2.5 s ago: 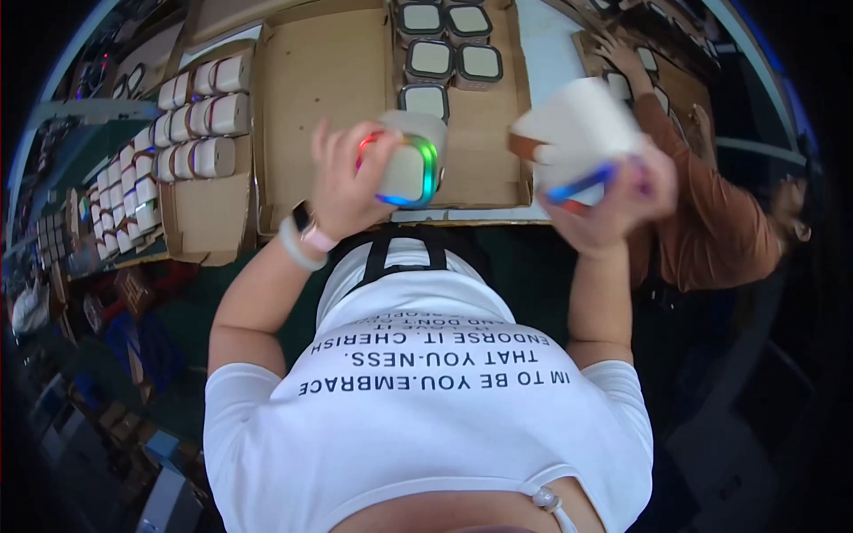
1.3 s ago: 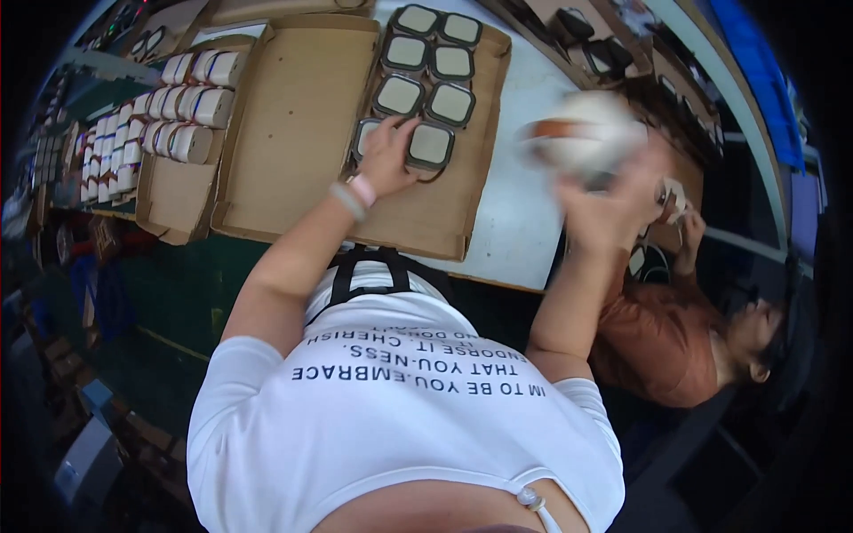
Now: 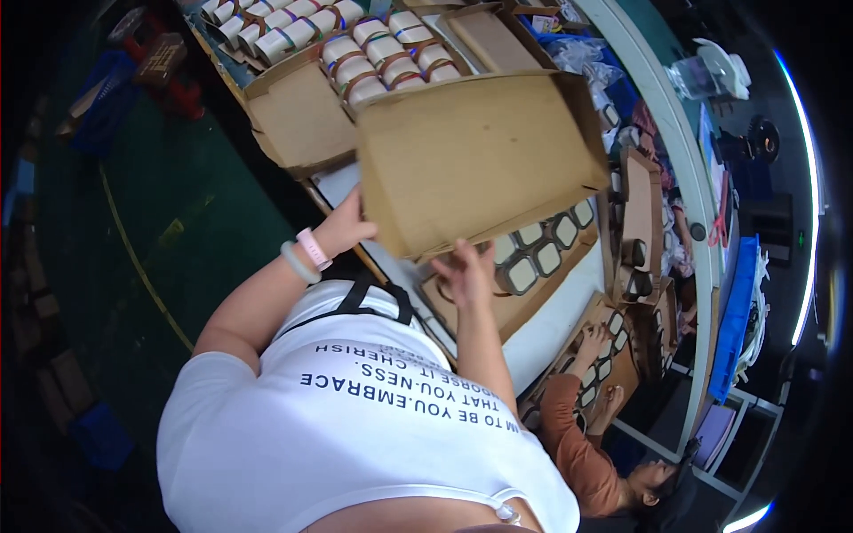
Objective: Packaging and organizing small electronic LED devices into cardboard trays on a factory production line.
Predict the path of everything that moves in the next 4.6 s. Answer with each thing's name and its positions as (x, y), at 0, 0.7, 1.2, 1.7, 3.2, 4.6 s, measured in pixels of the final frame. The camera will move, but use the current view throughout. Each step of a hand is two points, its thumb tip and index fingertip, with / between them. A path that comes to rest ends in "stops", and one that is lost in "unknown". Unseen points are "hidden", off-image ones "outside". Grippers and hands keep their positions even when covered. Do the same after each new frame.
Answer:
shallow cardboard tray: (477, 160) (507, 66) stops
shallow cardboard tray: (349, 96) (357, 108) (363, 126) (383, 157) (397, 145) (397, 145)
beige LED speaker with brown strap: hidden hidden hidden hidden (352, 157) (296, 161)
beige LED speaker with brown strap: hidden hidden hidden hidden (389, 158) (390, 196)
left hand: (384, 226)/(386, 183) (289, 150)/(281, 145) (293, 204)/(300, 191) (309, 207)/(308, 188) (326, 192)/(334, 185) (284, 156)/(303, 145)
right hand: (461, 243)/(483, 229) (405, 138)/(425, 128) (410, 165)/(421, 169) (423, 211)/(426, 212) (369, 199)/(378, 193) (394, 213)/(382, 171)

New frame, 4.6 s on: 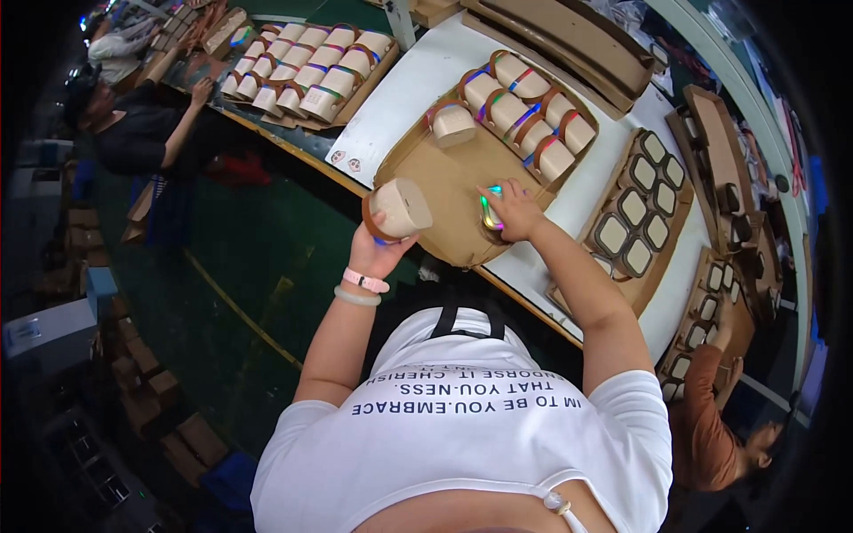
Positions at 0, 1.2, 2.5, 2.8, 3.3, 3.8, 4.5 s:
beige LED speaker with brown strap: (397, 209) (649, 180) (582, 295) (582, 301) (590, 306) (598, 306) (599, 305)
beige LED speaker with brown strap: (497, 213) (746, 341) (624, 310) (615, 303) (618, 314) (627, 321) (627, 321)
beige LED speaker with brown strap: (452, 124) (452, 124) (452, 124) (452, 124) (452, 124) (456, 138) (467, 169)
left hand: (387, 212)/(398, 193) (598, 167)/(631, 116) (572, 308)/(608, 289) (566, 308)/(602, 286) (458, 190)/(430, 149) (444, 157)/(456, 127) (462, 189)/(467, 144)
right hand: (505, 226)/(481, 189) (734, 366)/(765, 380) (615, 325)/(641, 290) (609, 318)/(617, 281) (610, 332)/(621, 291) (594, 320)/(597, 292) (553, 157)/(554, 148)

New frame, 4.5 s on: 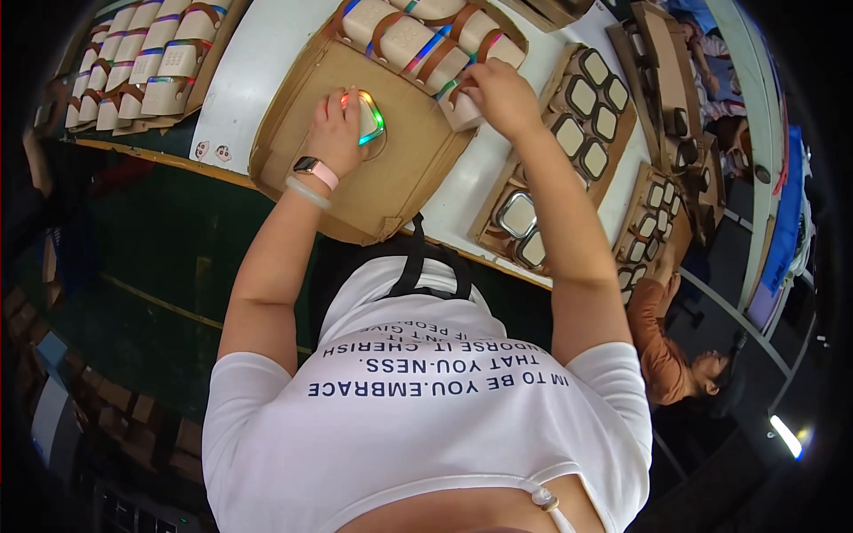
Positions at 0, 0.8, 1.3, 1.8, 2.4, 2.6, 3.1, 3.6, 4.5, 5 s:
beige LED speaker with brown strap: (360, 123) (362, 117) (315, 146) (95, 307) (635, 229) (630, 220) (618, 191) (594, 185) (596, 195) (596, 195)
beige LED speaker with brown strap: (461, 104) (412, 155) (583, 146) (728, 347) (570, 210) (552, 212) (554, 214) (553, 213) (567, 196) (567, 196)
beige LED speaker with brown strap: hidden hidden hidden (436, 64) (436, 64) (436, 64) (436, 64) (436, 64) (423, 58) (328, 100)
left hand: (358, 141)/(355, 88) (365, 141)/(360, 86) (312, 152)/(318, 100) (128, 234)/(53, 387) (582, 223)/(607, 155) (601, 216)/(618, 159) (584, 182)/(619, 173) (562, 184)/(591, 162) (417, 81)/(399, 57) (344, 135)/(344, 119)
right hand: (471, 91)/(471, 79) (423, 176)/(394, 139) (575, 177)/(607, 169) (718, 387)/(744, 354) (556, 222)/(585, 197) (543, 225)/(562, 194) (540, 227)/(561, 196) (539, 226)/(563, 196) (542, 237)/(548, 216) (431, 87)/(410, 61)

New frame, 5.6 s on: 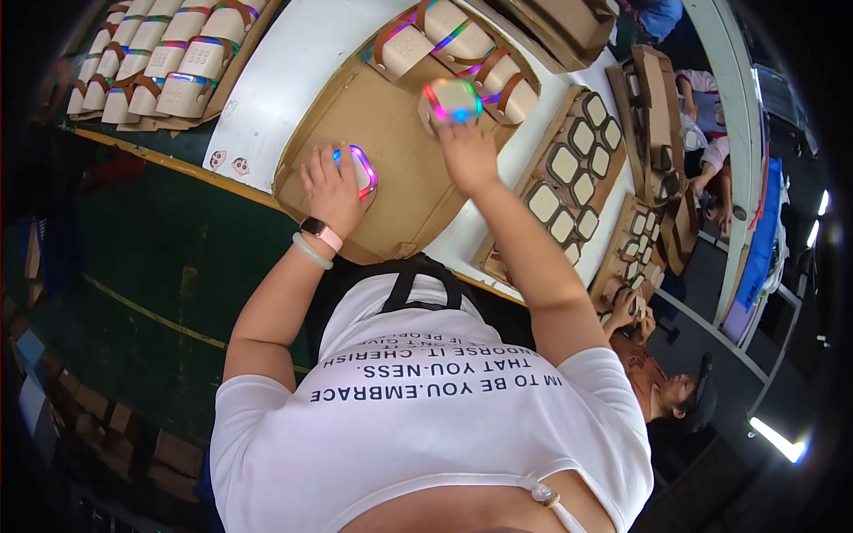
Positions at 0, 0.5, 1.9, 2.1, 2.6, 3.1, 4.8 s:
beige LED speaker with brown strap: (582, 189) (582, 189) (582, 189) (582, 189) (582, 189) hidden (606, 198)
beige LED speaker with brown strap: (514, 243) (514, 243) (514, 243) (514, 243) (514, 243) (514, 243) (544, 281)
shallow cardboard tray: (562, 187) (562, 187) (562, 187) (562, 187) (562, 187) (562, 187) (584, 233)
beige LED speaker with brown strap: (529, 270) (529, 270) (529, 270) (529, 270) (529, 270) (529, 270) (561, 300)
beige LED speaker with brown strap: (558, 287) (558, 287) (558, 287) (558, 287) (558, 287) (558, 287) (583, 312)
beige LED speaker with brown strap: (586, 223) (586, 223) (586, 223) (586, 223) (586, 223) (586, 223) (617, 239)
beige LED speaker with brown strap: (562, 227) (562, 227) (562, 227) (562, 227) (562, 227) (562, 227) (581, 263)
beige LED speaker with brown strap: (349, 173) (353, 172) (630, 287) (603, 292) (615, 226) (623, 165) (627, 208)
beige LED speaker with brown strap: (450, 105) (449, 168) (657, 260) (608, 200) (588, 185) (577, 187) hidden
left hand: (364, 187)/(345, 143) (347, 195)/(350, 142) (592, 294)/(636, 270) (557, 306)/(576, 250) (595, 244)/(615, 188) (618, 181)/(650, 158) (539, 284)/(546, 254)
right hand: (451, 144)/(447, 137) (441, 185)/(425, 150) (637, 267)/(673, 262) (598, 201)/(628, 197) (579, 192)/(594, 170) (570, 199)/(584, 170) (592, 266)/(590, 262)

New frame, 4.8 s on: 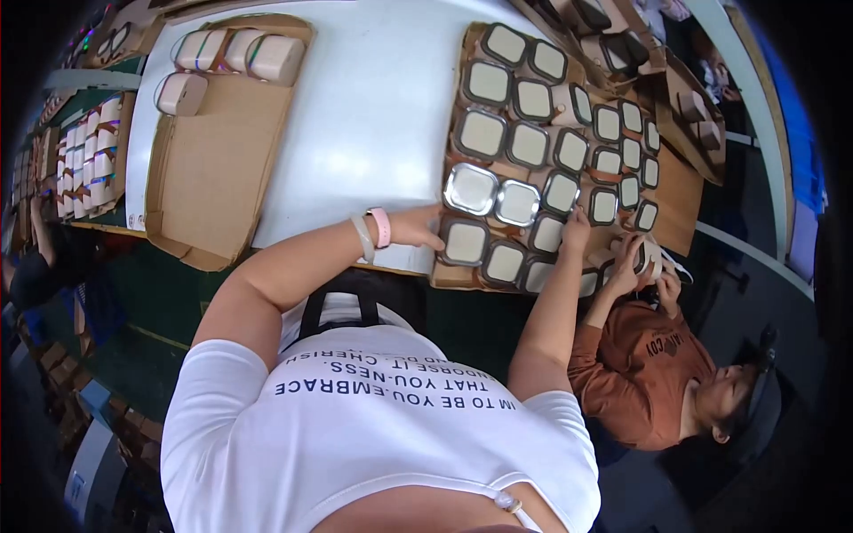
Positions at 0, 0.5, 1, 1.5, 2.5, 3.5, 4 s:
shallow cardboard tray: (220, 140) (220, 148) (267, 133) (369, 136) (362, 145) stops
beige LED speaker with brown strap: (181, 93) (181, 93) (208, 92) (305, 86) (315, 168) (315, 164) (194, 237)
beige LED speaker with brown strap: (277, 59) (277, 59) (311, 28) (419, 37) (430, 42) (394, 129) (411, 142)
beige LED speaker with brown strap: (191, 51) (191, 51) (210, 49) (306, 37) (305, 41) hidden hidden
beige LED speaker with brown strap: (213, 49) (213, 49) (243, 37) (349, 30) (346, 35) hidden hidden
left hand: (443, 246)/(458, 204) (187, 191)/(151, 185) (235, 220)/(231, 191) (313, 209)/(312, 201) (290, 153)/(291, 162) (306, 171)/(322, 132) (204, 246)/(177, 226)
right hand: (573, 207)/(571, 202) (381, 182)/(381, 160) (350, 189)/(355, 169) (437, 239)/(440, 223) (393, 51)/(416, 23) (408, 143)/(380, 113) (404, 165)/(393, 113)

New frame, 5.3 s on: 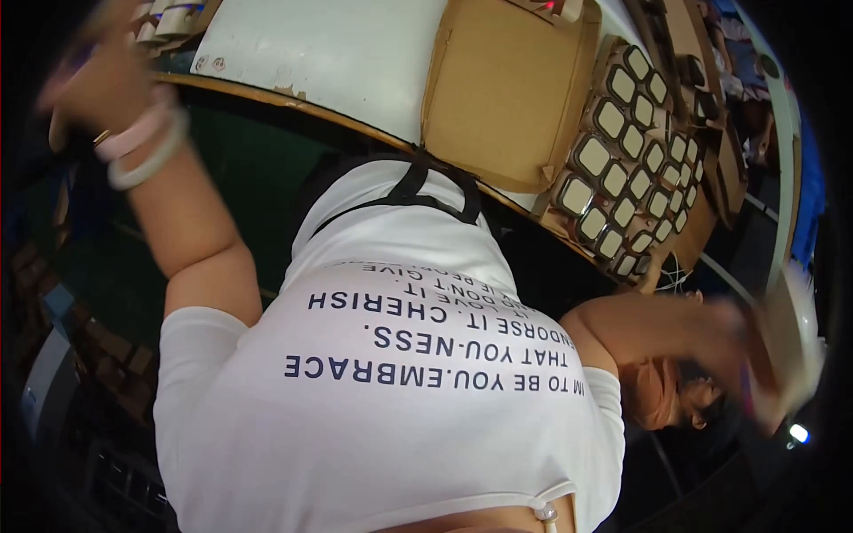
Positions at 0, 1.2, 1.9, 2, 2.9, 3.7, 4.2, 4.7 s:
beige LED speaker with brown strap: (87, 47) (458, 132) (461, 135) (462, 134) (456, 129) stops
beige LED speaker with brown strap: (780, 346) (496, 150) (496, 151) (497, 150) (495, 145) (498, 152) stops
beige LED speaker with brown strap: outside outside outside outside outside outside outside (483, 47)
right hand: (750, 314)/(774, 341) (483, 165)/(500, 119) (481, 170)/(493, 124) (481, 170)/(494, 124) (474, 158)/(488, 115) (466, 164)/(479, 120) (507, 100)/(508, 67) (539, 22)/(539, 13)

